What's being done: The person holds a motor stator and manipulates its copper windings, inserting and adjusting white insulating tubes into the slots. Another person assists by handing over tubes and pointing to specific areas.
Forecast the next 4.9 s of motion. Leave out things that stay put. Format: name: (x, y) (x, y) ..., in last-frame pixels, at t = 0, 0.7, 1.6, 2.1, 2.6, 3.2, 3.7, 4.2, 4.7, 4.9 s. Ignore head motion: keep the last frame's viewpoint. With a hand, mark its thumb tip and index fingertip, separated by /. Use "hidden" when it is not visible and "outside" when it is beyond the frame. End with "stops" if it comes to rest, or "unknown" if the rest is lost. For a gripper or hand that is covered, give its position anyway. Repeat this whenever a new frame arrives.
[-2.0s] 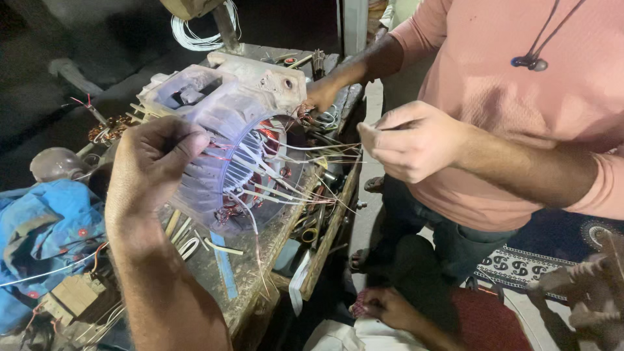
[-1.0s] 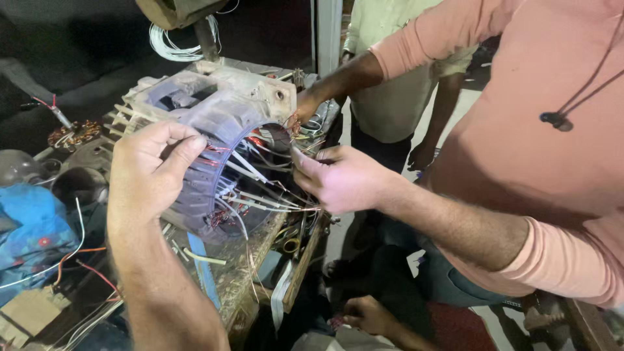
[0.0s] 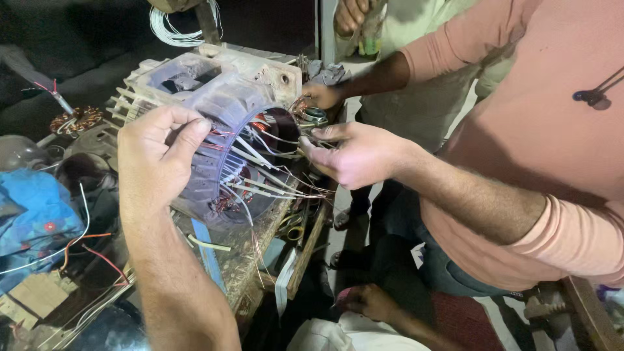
right hand: (328, 128)/(311, 130) (335, 153)/(306, 143) (317, 156)/(314, 139) (321, 154)/(305, 129) (331, 148)/(305, 127) (352, 168)/(316, 144) (399, 148)/(370, 142) (429, 166)/(418, 157) (435, 185)/(426, 173) (417, 170)/(405, 164)

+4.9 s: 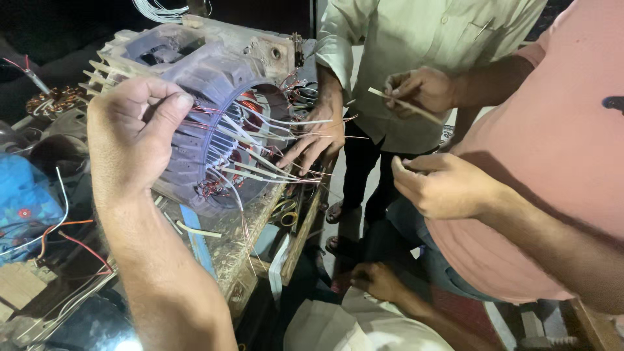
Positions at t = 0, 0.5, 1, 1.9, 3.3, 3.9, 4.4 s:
right hand: (415, 153)/(402, 147) (338, 132)/(323, 133) (339, 261)/(339, 255) (343, 278)/(344, 272) (343, 279)/(345, 274) (344, 281)/(345, 275) (332, 246)/(331, 246)

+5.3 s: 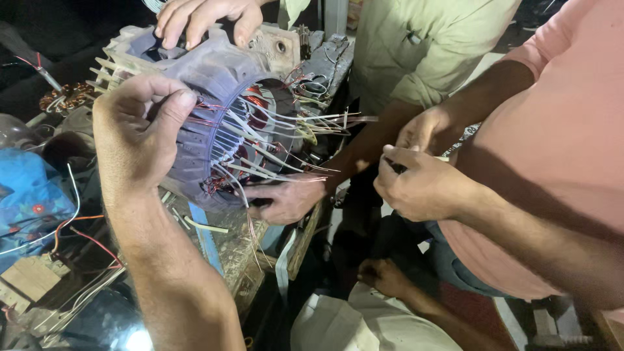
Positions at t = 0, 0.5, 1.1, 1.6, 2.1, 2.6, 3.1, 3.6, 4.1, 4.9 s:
left hand: (190, 100)/(189, 103) (191, 99)/(189, 104) (190, 98)/(190, 104) (189, 97)/(189, 104) (189, 94)/(187, 94) (170, 155)/(159, 154) (306, 239)/(307, 239) (294, 213)/(291, 205) (267, 208)/(279, 185) (264, 176)/(267, 167)
right hand: (400, 138)/(387, 137) (374, 166)/(365, 157) (311, 118)/(316, 130) (310, 109)/(313, 131) (336, 109)/(311, 131) (342, 137)/(324, 145) (340, 252)/(337, 244) (342, 275)/(338, 267) (346, 269)/(342, 262) (352, 280)/(348, 276)

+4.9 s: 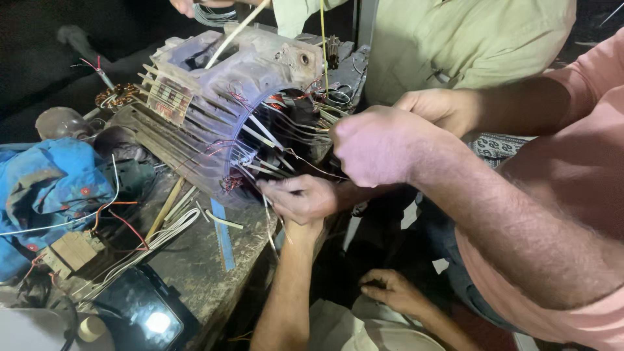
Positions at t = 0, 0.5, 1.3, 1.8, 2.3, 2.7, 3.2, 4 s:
bunch of white-sleeved copper lead wires: (279, 168) (279, 168) (279, 168) (279, 168) (279, 168) (279, 168) (290, 176) (301, 177)
left hand: (284, 178)/(287, 170) (298, 194)/(310, 183) (320, 249)/(318, 242) (325, 252)/(322, 246) (311, 204)/(303, 187) (315, 189)/(300, 175) (320, 193)/(316, 180) (285, 157)/(285, 125)
right hand: (362, 290)/(358, 285) (367, 287)/(364, 282) (368, 285)/(366, 281) (370, 285)/(368, 282) (368, 241)/(364, 236) (355, 163)/(350, 157) (328, 155)/(324, 137) (326, 134)/(319, 134)

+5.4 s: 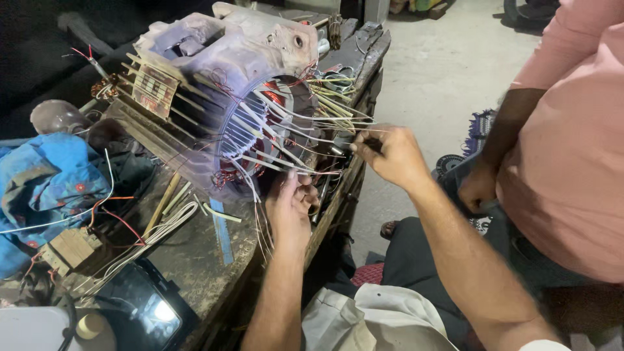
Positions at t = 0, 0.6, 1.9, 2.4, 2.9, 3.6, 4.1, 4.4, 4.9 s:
left hand: (289, 177)/(295, 175) (291, 177)/(305, 164) (299, 170)/(311, 166) (303, 168)/(315, 170) (297, 168)/(309, 170) (303, 171)/(307, 163) (305, 170)/(308, 161) (307, 171)/(307, 159) (306, 169)/(307, 166)
right hand: (354, 151)/(359, 148) (348, 158)/(353, 156) (333, 200)/(337, 204) (330, 205)/(332, 194) (329, 182)/(336, 160) (323, 172)/(324, 169) (328, 192)/(317, 177) (326, 178)/(326, 167) (328, 193)/(316, 179)

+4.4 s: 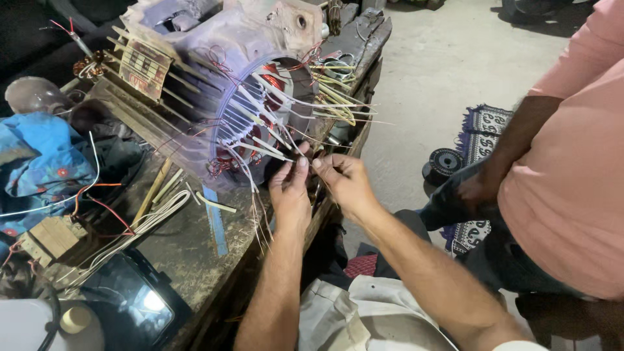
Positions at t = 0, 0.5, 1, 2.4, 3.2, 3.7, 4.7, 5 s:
left hand: (303, 161)/(304, 149) (302, 159)/(303, 156) (302, 160)/(302, 149) (299, 158)/(303, 155) (283, 162)/(296, 155) (300, 170)/(299, 162) (290, 168)/(301, 164) (305, 158)/(314, 151)
right hand: (323, 168)/(323, 158) (325, 184)/(313, 169) (328, 161)/(331, 166) (323, 162)/(326, 162) (336, 125)/(337, 104) (348, 131)/(354, 112) (352, 138)/(348, 137) (351, 141)/(348, 140)

